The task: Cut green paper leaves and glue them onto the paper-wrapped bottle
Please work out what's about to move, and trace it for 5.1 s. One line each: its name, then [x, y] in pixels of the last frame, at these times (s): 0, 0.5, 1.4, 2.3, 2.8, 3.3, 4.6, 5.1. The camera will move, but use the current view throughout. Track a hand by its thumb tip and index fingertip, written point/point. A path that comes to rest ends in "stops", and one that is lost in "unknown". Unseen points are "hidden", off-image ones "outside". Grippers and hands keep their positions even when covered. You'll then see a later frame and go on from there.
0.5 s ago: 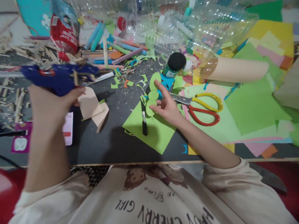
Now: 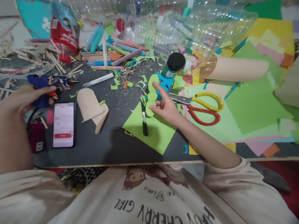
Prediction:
green paper leaf cutout: [152, 96] [153, 96] [145, 99] [144, 101] [145, 101] [143, 103] [135, 100] [135, 99]
clear bottle wrapped in peach paper: [229, 68] [229, 68] [229, 68] [189, 116] [184, 116] [181, 115] [172, 115] [172, 109]
left hand: [59, 88]/[53, 97] [88, 85]/[82, 72] [146, 109]/[143, 90] [144, 110]/[144, 91] [141, 113]/[147, 93] [144, 114]/[149, 95] [123, 99]/[131, 92] [125, 95]/[132, 91]
right hand: [148, 105]/[151, 79] [149, 106]/[151, 80] [179, 84]/[184, 61] [180, 120]/[175, 103] [173, 120]/[170, 102] [172, 119]/[168, 102] [164, 118]/[164, 100] [165, 114]/[163, 97]

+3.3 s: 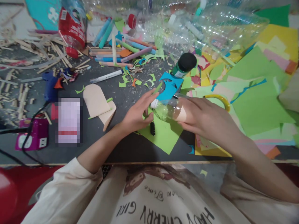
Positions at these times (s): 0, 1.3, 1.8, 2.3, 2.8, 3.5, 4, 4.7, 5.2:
green paper leaf cutout: [152, 101] [145, 99] [145, 97] [146, 99] [146, 100] [147, 98] [138, 108] [142, 101] [144, 96]
clear bottle wrapped in peach paper: [192, 115] [182, 114] [182, 109] [182, 109] [182, 109] [181, 109] [173, 121] [177, 114] [176, 114]
left hand: [153, 113]/[160, 94] [135, 96]/[142, 89] [136, 92]/[141, 88] [134, 91]/[140, 89] [137, 92]/[147, 94] [142, 95]/[150, 97] [123, 94]/[141, 76] [127, 96]/[150, 83] [141, 102]/[150, 86]
right hand: [181, 119]/[178, 101] [171, 118]/[172, 99] [173, 113]/[171, 96] [174, 114]/[172, 96] [173, 113]/[172, 96] [173, 113]/[172, 95] [165, 126]/[163, 109] [168, 117]/[169, 99] [166, 115]/[168, 100]

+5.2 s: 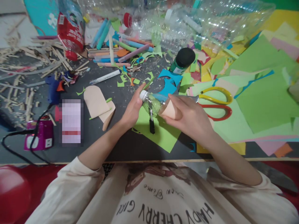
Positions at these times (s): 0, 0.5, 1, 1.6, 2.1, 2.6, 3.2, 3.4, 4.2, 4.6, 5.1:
green paper leaf cutout: [142, 95] [142, 94] [141, 95] [137, 109] [138, 112] [137, 120] [137, 115] [137, 114] [155, 129] [151, 130] [153, 132]
clear bottle wrapped in peach paper: [175, 112] [173, 112] [174, 113] [173, 118] [173, 118] [177, 100] [128, 63] [123, 62] [144, 84] stops
black marker pen: [151, 116] [151, 116] [151, 116] [151, 116] [151, 116] [151, 116] [151, 116] [151, 116] [151, 116] [167, 109] [171, 88]
left hand: [138, 101]/[147, 84] [145, 102]/[149, 90] [134, 97]/[149, 86] [124, 93]/[147, 80] [142, 96]/[153, 87] [125, 85]/[145, 84] [127, 85]/[130, 82] [124, 85]/[124, 78] [144, 101]/[131, 70] [144, 102]/[131, 69] [148, 105]/[134, 70]
right hand: [165, 113]/[166, 98] [164, 114]/[164, 98] [164, 116]/[164, 99] [163, 123]/[159, 106] [162, 123]/[159, 107] [166, 112]/[155, 101] [160, 102]/[160, 103] [147, 119]/[159, 121] [190, 83]/[189, 86] [164, 118]/[162, 121] [175, 106]/[170, 107]

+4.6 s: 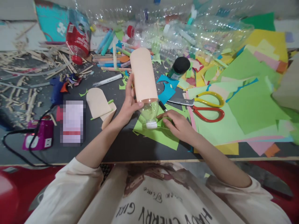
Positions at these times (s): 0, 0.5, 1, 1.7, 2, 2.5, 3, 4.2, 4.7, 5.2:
blue hot glue gun: [60, 88] [60, 88] [60, 88] [60, 88] [60, 88] [60, 88] [60, 88] [60, 88] [76, 69] [96, 45]
green paper leaf cutout: [151, 128] [153, 130] [154, 132] [150, 135] [153, 135] [151, 135] [152, 133] [155, 135] stops
clear bottle wrapped in peach paper: [145, 87] [147, 87] [149, 89] [154, 99] [150, 99] [149, 98] [149, 97] [152, 99] stops
black marker pen: [165, 110] [169, 92] [177, 90] [172, 89] [170, 89] [167, 88] [170, 93] stops
left hand: [145, 102]/[132, 73] [148, 106]/[136, 75] [149, 107]/[138, 75] [158, 113]/[147, 90] [156, 113]/[151, 92] [152, 109]/[148, 90] [151, 111]/[149, 89] [106, 83]/[107, 77] unknown
right hand: [163, 119]/[161, 122] [173, 108]/[168, 109] [183, 98]/[179, 102] [169, 111]/[167, 116] [169, 102]/[168, 108] [176, 97]/[174, 102] [168, 107]/[169, 115] [164, 117]/[163, 121] stops

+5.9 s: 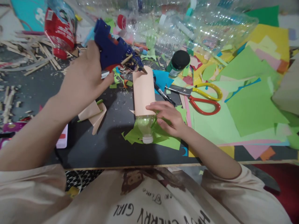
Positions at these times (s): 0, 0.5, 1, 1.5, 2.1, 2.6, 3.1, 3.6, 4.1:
blue hot glue gun: [116, 51] [111, 51] [106, 56] [114, 51] [111, 50] [106, 56] [115, 53] [102, 58] [41, 78]
left hand: [127, 81]/[95, 44] [110, 74]/[94, 52] [111, 78]/[89, 55] [118, 77]/[93, 44] [112, 76]/[91, 50] [102, 81]/[90, 58] [111, 77]/[95, 47] [110, 82]/[83, 60] [46, 89]/[35, 87]

